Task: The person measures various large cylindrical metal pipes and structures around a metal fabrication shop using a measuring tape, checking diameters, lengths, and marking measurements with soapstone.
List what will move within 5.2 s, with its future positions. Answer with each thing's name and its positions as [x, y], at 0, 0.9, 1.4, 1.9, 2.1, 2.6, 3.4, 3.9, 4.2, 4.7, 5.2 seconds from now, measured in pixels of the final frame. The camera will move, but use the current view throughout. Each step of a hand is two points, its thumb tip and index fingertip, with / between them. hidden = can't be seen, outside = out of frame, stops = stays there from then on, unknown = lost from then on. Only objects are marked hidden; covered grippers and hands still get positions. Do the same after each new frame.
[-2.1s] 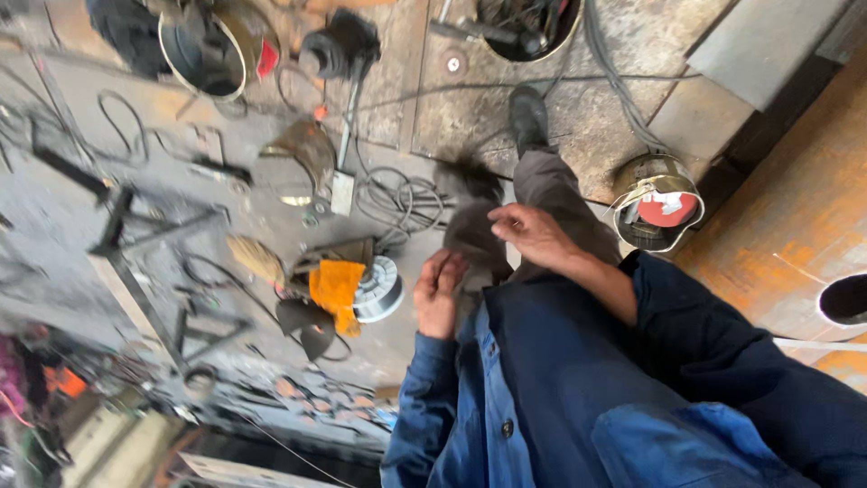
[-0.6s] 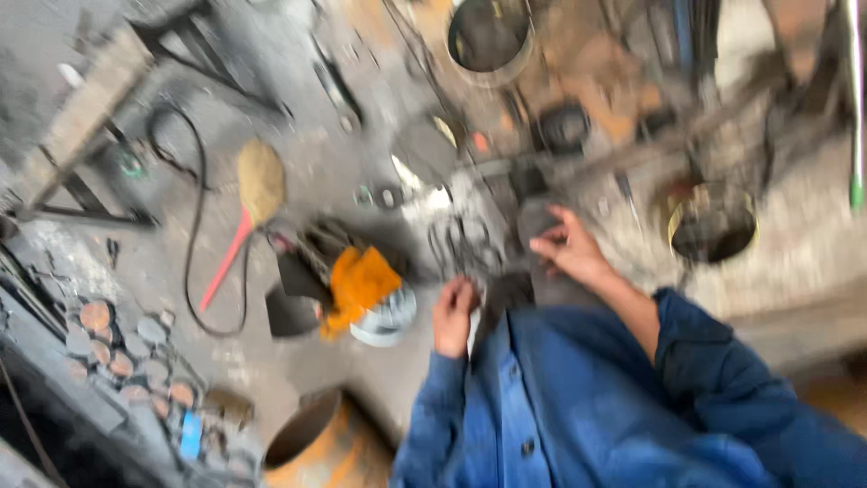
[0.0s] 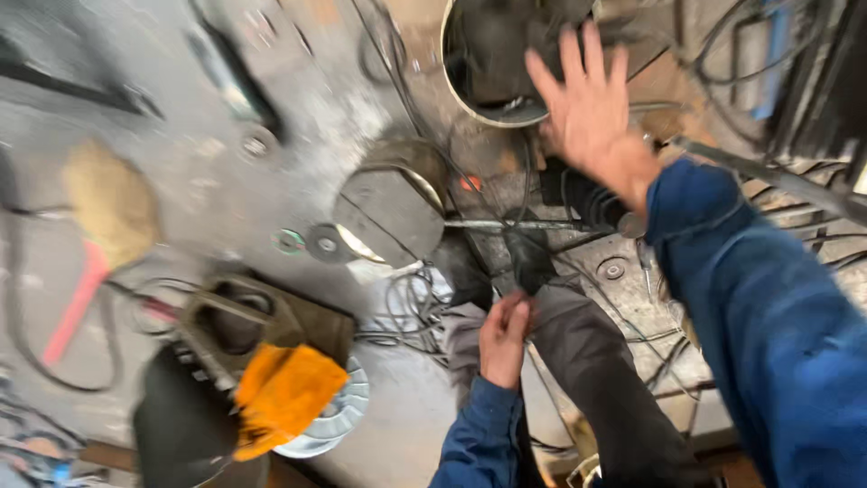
dark leather sheet: [504, 47] [515, 207] [493, 212] [486, 222] [473, 227] [473, 223] [468, 213] [472, 225] [488, 247] [544, 199] [509, 36]
open metal bucket of rags: [508, 68] [508, 68] [508, 68] [557, 69] [571, 69] [577, 48] [513, 42] stops
metal dividers: hidden [544, 195] [532, 190] [517, 215] [492, 207] [460, 157] [381, 108] [391, 114] [420, 165] [625, 309] [594, 467]
left hand: [521, 310]/[523, 299] [547, 262]/[549, 239] [513, 244]/[506, 229] [491, 271]/[496, 249] [477, 274]/[490, 262] [463, 266]/[480, 244] [475, 236]/[469, 221] [476, 251]/[472, 239] [488, 280]/[486, 261] [548, 250]/[519, 216] outside/[579, 462]
right hand: [545, 130]/[529, 53] [564, 280]/[556, 219] [545, 217]/[561, 206] unknown

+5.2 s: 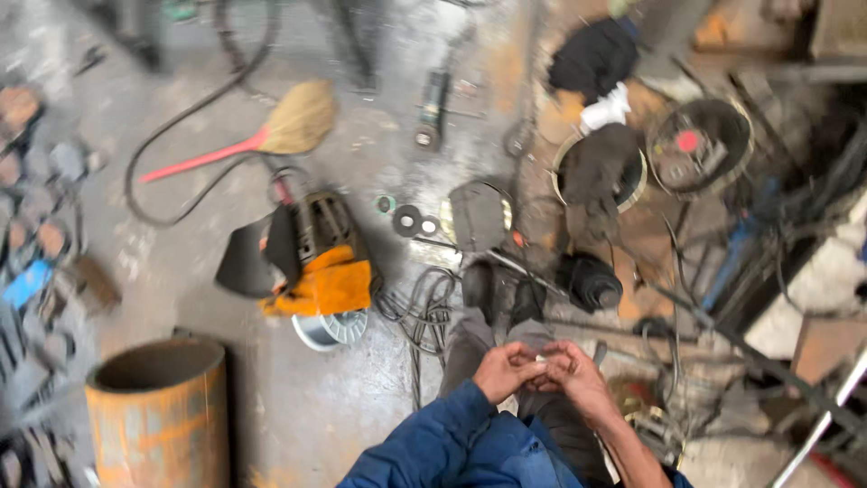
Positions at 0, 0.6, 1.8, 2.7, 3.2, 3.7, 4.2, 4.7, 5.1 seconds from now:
metal dividers: [547, 359] [471, 437] hidden hidden hidden hidden hidden hidden hidden
white soapstone stick: [540, 359] [436, 415] outside outside outside outside outside outside outside
left hand: [542, 368]/[537, 360] [422, 418]/[429, 416] outside outside outside outside outside outside outside
right hand: [547, 363]/[543, 350] [441, 420]/[443, 413] outside outside outside outside outside outside outside

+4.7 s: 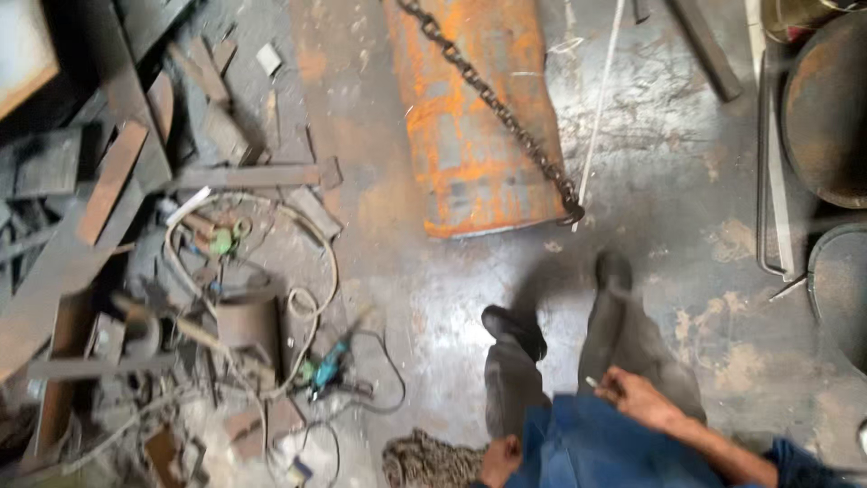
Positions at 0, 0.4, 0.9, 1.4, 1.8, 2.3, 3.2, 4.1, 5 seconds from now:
white soapstone stick: [593, 384] [561, 231] [551, 183] [523, 229] [514, 230] [510, 226] [513, 224] [522, 225] [527, 224]
hoist chain with hook: [494, 106] [494, 106] [530, 170] [506, 212] [486, 223] [479, 237] [418, 202] hidden hidden
large rusty steel pipe: [481, 108] [481, 108] [492, 170] [488, 185] [492, 201] [493, 195] [487, 187] stops
left hand: [533, 440]/[525, 448] [486, 258]/[476, 247] [481, 228]/[477, 220] [482, 232]/[478, 224] [492, 240]/[481, 229] [486, 253]/[478, 246] [444, 249]/[442, 230] [448, 249]/[445, 228] [451, 249]/[452, 228]
right hand: [602, 396]/[610, 394] [563, 237]/[569, 233] [552, 188]/[557, 183] [525, 232]/[531, 231] [514, 234]/[520, 232] [512, 228]/[515, 230] [513, 226]/[517, 227] [522, 226]/[524, 227] [527, 224]/[530, 226]

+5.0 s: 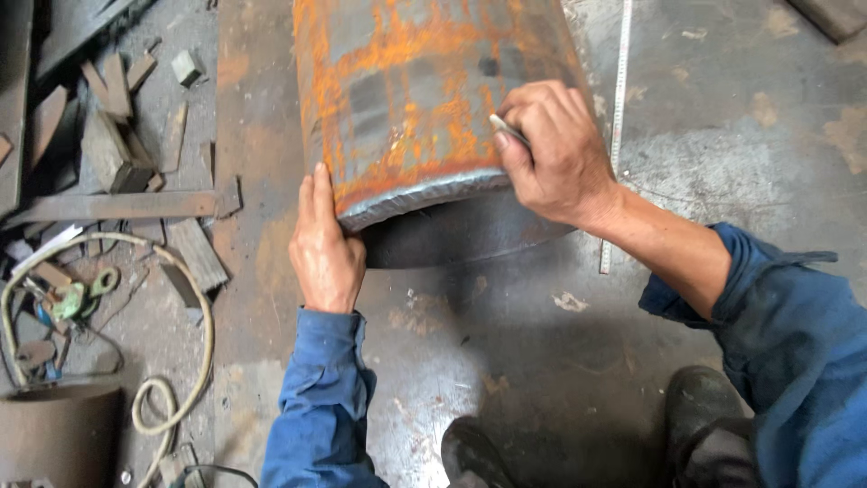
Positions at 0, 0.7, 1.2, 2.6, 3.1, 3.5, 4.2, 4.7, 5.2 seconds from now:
white soapstone stick: [504, 127] hidden hidden hidden hidden hidden [394, 134] [377, 150] [392, 148]
large rusty steel pipe: [433, 108] [501, 147] [449, 168] hidden [403, 139] [422, 150] [449, 165] [442, 179] [450, 166]
dark grey rectangular block: [196, 253] [196, 253] [196, 253] [196, 253] [195, 260] [230, 253] [326, 263] [331, 220] [338, 222]
left hand: [333, 232]/[316, 160] [350, 207]/[353, 201] [350, 217]/[344, 199] [226, 287]/[233, 287] [210, 285]/[225, 281] [267, 277]/[279, 272] [330, 273]/[316, 272] [389, 258]/[354, 234] [418, 259]/[373, 239]
right hand: [505, 129]/[513, 130] [379, 195]/[372, 194] [351, 232]/[321, 231] unknown

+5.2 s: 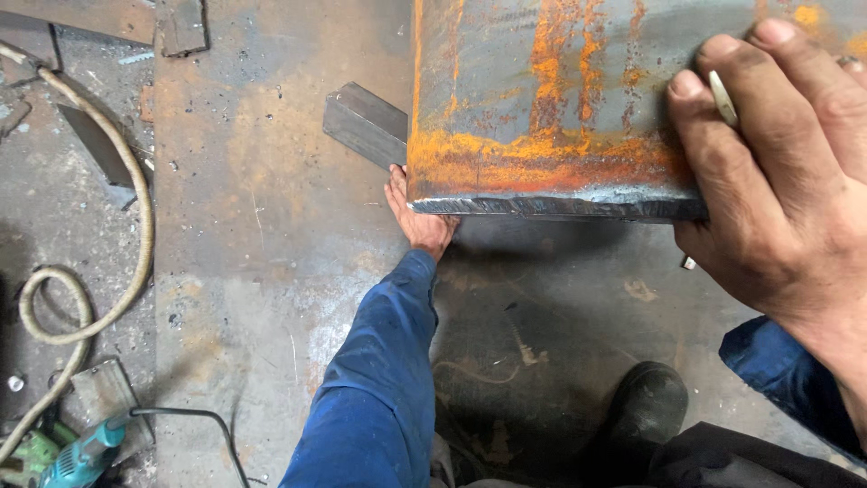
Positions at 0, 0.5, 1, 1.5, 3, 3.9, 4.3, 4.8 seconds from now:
white soapstone stick: [722, 98] [703, 110] [746, 138] [824, 127] [832, 84] hidden hidden hidden
large rusty steel pipe: [569, 102] [566, 105] [639, 51] outside [681, 18] outside stops
dark grey rectangular block: [370, 127] [372, 133] [396, 137] [463, 242] [478, 220] [493, 219] stops
steel measuring tape strip: [688, 262] [688, 262] [688, 262] [688, 262] [688, 262] [688, 262] [688, 262] [760, 131]
left hand: [459, 203]/[409, 163] [450, 230]/[429, 183] [451, 262]/[435, 247] [457, 248]/[458, 222] [460, 236]/[451, 203] [480, 263]/[472, 250] [570, 283]/[564, 268] [648, 329]/[626, 303]
right hand: [713, 154]/[689, 85] [717, 158]/[675, 102] [749, 175]/[711, 116] [825, 138]/[784, 100] [807, 154]/[817, 88] unknown

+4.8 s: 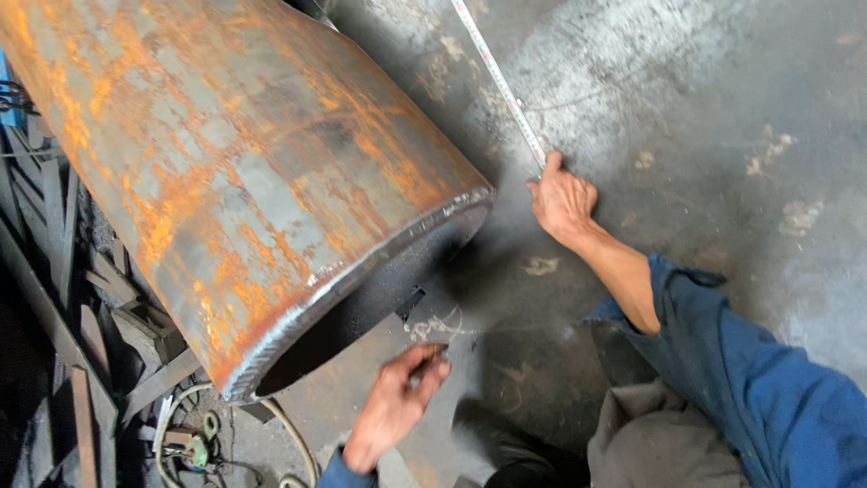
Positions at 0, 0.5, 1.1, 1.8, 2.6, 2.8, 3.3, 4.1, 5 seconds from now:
steel measuring tape strip: [501, 84] [512, 117] [431, 142] [353, 179] [359, 177] [363, 176] [365, 174] [366, 160] [435, 206]
left hand: [441, 364]/[438, 344] [480, 331]/[484, 318] [527, 211]/[513, 159] [436, 173]/[433, 157] [425, 167]/[417, 154] [425, 164]/[418, 154] [434, 166]/[429, 155] [425, 154]/[422, 151] [409, 318]/[378, 308]
right hand: [531, 184]/[555, 165] [555, 197]/[560, 189] [582, 247]/[581, 234] [528, 185]/[525, 180] [515, 178]/[508, 176] [514, 173]/[506, 168] [499, 177]/[489, 176] [500, 169]/[491, 148] [503, 158]/[513, 159]

